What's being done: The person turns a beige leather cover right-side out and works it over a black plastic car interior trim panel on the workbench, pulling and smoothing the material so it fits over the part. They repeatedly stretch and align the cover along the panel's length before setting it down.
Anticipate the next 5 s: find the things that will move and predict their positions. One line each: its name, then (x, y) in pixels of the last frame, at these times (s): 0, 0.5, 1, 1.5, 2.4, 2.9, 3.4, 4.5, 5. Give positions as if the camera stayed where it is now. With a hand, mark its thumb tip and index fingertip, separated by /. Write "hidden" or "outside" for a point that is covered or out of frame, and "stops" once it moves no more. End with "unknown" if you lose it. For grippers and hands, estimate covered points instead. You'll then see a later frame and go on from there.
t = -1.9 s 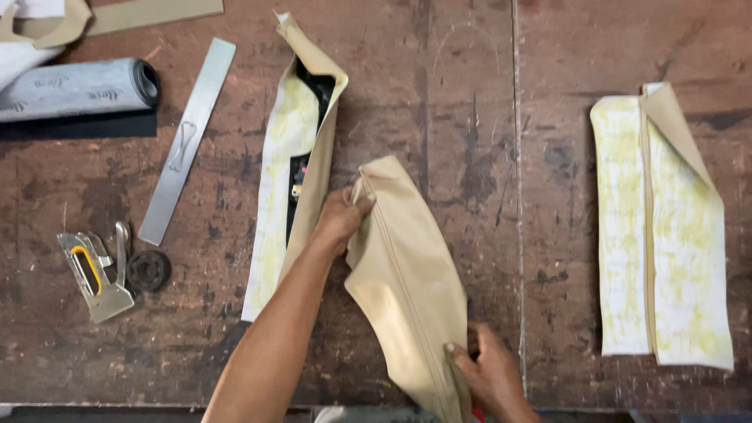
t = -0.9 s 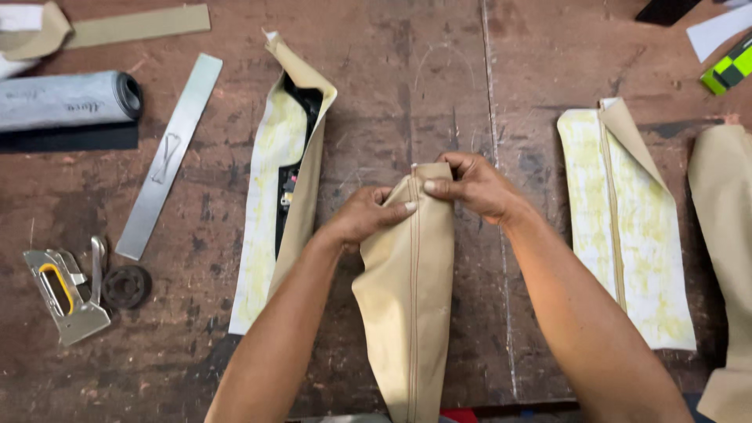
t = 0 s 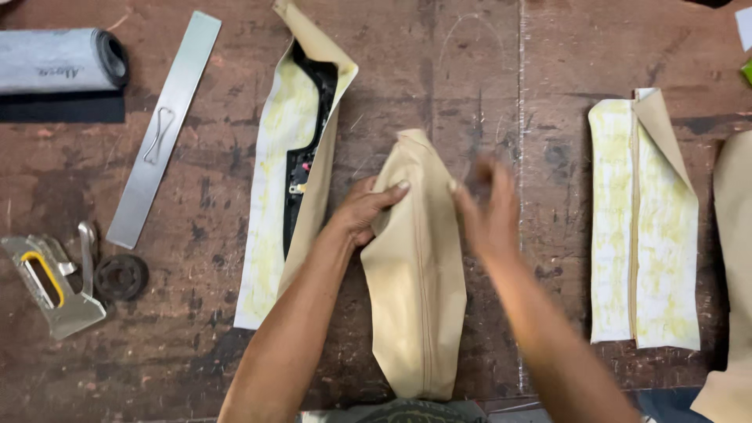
beige leather cover with red stitching: (416, 268) (415, 269) (427, 263) (422, 266) (407, 290) (421, 277) (412, 261) (410, 254) (402, 238)
black plastic trim panel: hidden hidden hidden hidden (402, 195) (412, 182) (412, 144) hidden hidden
left hand: (410, 188)/(411, 185) (391, 196)/(381, 197) (397, 213)/(394, 205) (393, 215)/(387, 211) (406, 264)/(399, 231) (391, 246)/(385, 223) (396, 214)/(389, 202) (402, 201)/(392, 188) (367, 198)/(349, 189)
right hand: (450, 191)/(474, 164) (408, 218)/(423, 196) (422, 177)/(417, 143) (423, 210)/(421, 167) (421, 274)/(421, 244) (431, 229)/(423, 204) (411, 199)/(404, 177) (398, 189)/(401, 167) (499, 356)/(501, 358)

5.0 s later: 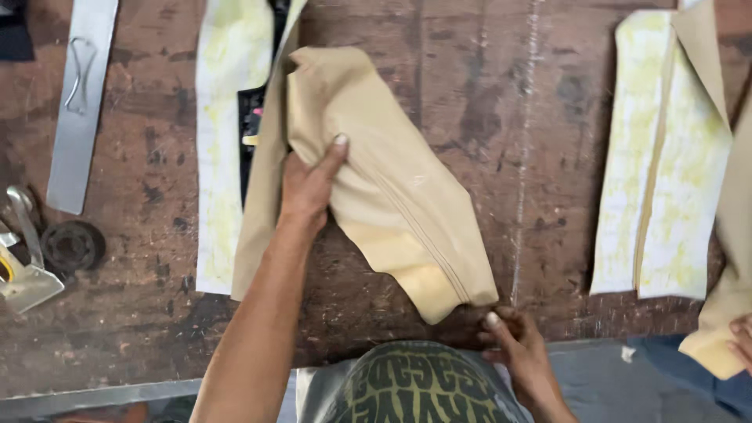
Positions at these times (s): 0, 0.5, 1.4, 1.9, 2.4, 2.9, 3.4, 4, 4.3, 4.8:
beige leather cover with red stitching: (388, 188) (388, 210) (395, 209) (384, 201) (424, 235) (422, 214) (396, 195) (401, 196) (396, 192) (395, 194)
left hand: (344, 143)/(325, 132) (329, 166)/(305, 154) (334, 160)/(313, 148) (328, 161)/(308, 146) (331, 113)/(336, 115) (317, 99)/(321, 91) (329, 151)/(313, 135) (330, 155)/(312, 140) stops
right hand: (492, 308)/(495, 308) (473, 305)/(473, 294) (481, 295)/(485, 279) (477, 293)/(482, 275) (513, 373)/(523, 344) (505, 348)/(515, 320) (478, 300)/(483, 284) (497, 297)/(500, 287) (492, 289)/(498, 271) (487, 295)/(493, 276)

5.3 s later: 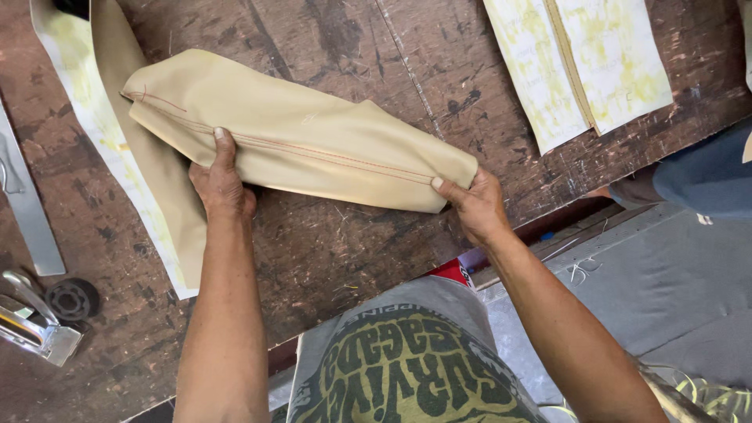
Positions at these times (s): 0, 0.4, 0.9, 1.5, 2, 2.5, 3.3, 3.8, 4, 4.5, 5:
beige leather cover with red stitching: (303, 137) (301, 136) (302, 155) (272, 96) (269, 99) (282, 114) (300, 165) (299, 229) (301, 225) (297, 196) (295, 186)
black plastic trim panel: hidden hidden hidden hidden hidden hidden hidden (268, 110) (266, 112) (252, 103) (258, 88)
left hand: (224, 130)/(214, 126) (222, 131)/(210, 131) (201, 133)/(206, 129) (157, 8)/(194, 18) outside/(173, 3) (155, 26)/(170, 8) (275, 139)/(285, 124) (289, 187)/(266, 172) (291, 188)/(269, 186) (268, 180)/(244, 174) (270, 162)/(260, 176)
right hand: (435, 182)/(437, 162) (437, 179)/(434, 164) (422, 210)/(414, 181) (330, 162)/(323, 135) (355, 172)/(348, 152) (394, 226)/(389, 210) (292, 135)/(289, 76) (334, 215)/(322, 201) (328, 218)/(318, 195) (306, 171)/(288, 142) (294, 134)/(280, 116)

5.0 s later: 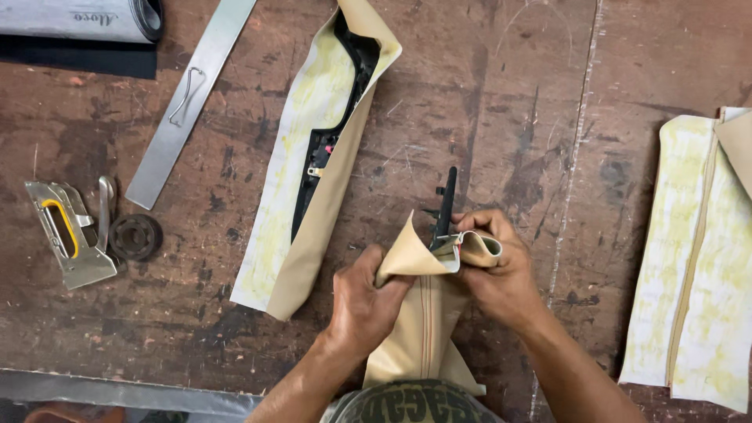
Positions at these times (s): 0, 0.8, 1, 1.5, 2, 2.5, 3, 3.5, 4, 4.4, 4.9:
beige leather cover with red stitching: (421, 305) (412, 272) (413, 272) (417, 264) (409, 266) (406, 279) (437, 222) (455, 216) (459, 219) (456, 265) (413, 300)
left hand: (412, 271)/(391, 271) (401, 251)/(391, 243) (383, 261)/(378, 261) (390, 246)/(391, 243) (378, 247)/(386, 245) (385, 271)/(378, 265) (408, 113)/(403, 113) (418, 110)/(421, 107) (412, 108)/(405, 101) (406, 266)/(406, 207) (400, 290)/(394, 244)
right hand: (447, 262)/(449, 244) (440, 218)/(431, 206) (438, 217)/(428, 205) (441, 232)/(437, 212) (432, 260)/(425, 241) (422, 239)/(424, 223) (471, 113)/(464, 96) (479, 112)/(469, 108) (483, 112)/(466, 106) (486, 276)/(480, 221) (431, 272)/(438, 232)

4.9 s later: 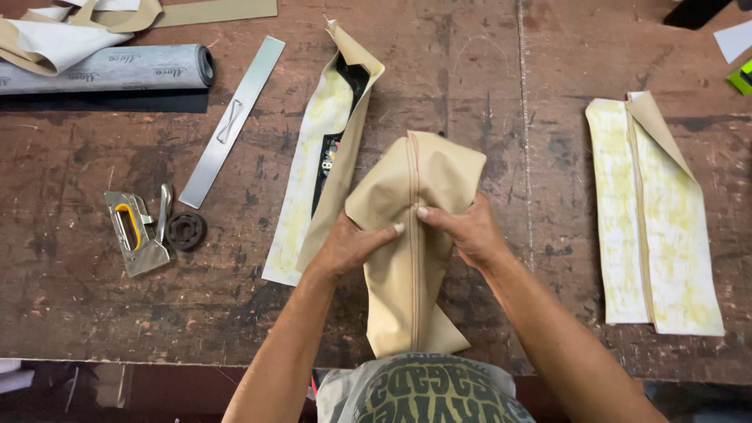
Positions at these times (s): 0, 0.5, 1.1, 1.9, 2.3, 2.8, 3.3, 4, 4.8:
beige leather cover with red stitching: (412, 241) (407, 229) (403, 220) (394, 220) (391, 222) (389, 234) (384, 233) (388, 238) (392, 220)
left hand: (402, 228)/(394, 201) (389, 213)/(387, 198) (389, 209)/(385, 200) (382, 197)/(378, 188) (385, 197)/(374, 172) (385, 192)/(379, 179) (374, 193)/(367, 178) (374, 192)/(373, 178) (376, 172)/(384, 162)
right hand: (424, 213)/(426, 187) (414, 212)/(414, 205) (411, 206)/(412, 197) (405, 190)/(403, 181) (402, 227)/(400, 210) (401, 218)/(393, 216) (394, 222)/(386, 219) (376, 210)/(378, 174) (415, 235)/(405, 211)

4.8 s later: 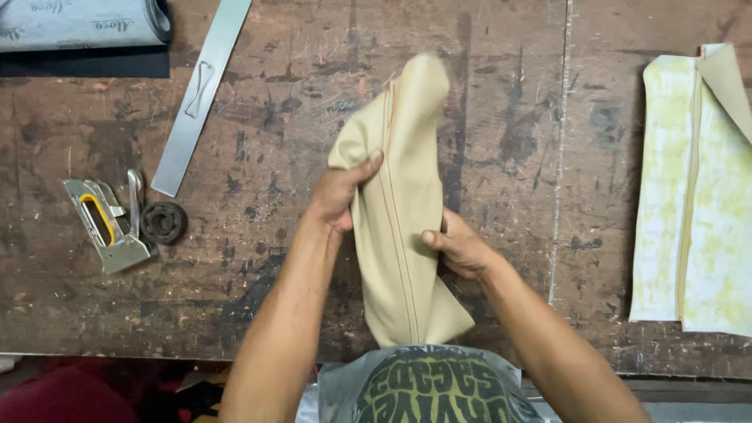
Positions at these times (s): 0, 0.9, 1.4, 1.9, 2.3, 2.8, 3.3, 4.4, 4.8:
beige leather cover with red stitching: (397, 211) (439, 212) (432, 229) (446, 160) (455, 163) (435, 183) (428, 235) (421, 237) (416, 219)
left hand: (378, 157)/(387, 139) (383, 251)/(378, 231) (386, 194)/(386, 197) (395, 90)/(396, 72) (397, 89)/(399, 66) (402, 200)/(403, 175) (389, 267)/(396, 234) (386, 280)/(399, 266) (386, 330)/(406, 294)
right hand: (423, 233)/(411, 195) (488, 248)/(474, 226) (465, 188)/(460, 173) (463, 82)/(450, 77) (466, 82)/(458, 74) (472, 160)/(471, 130) (471, 253)/(459, 228) (460, 237)/(446, 230) (463, 309)/(437, 275)

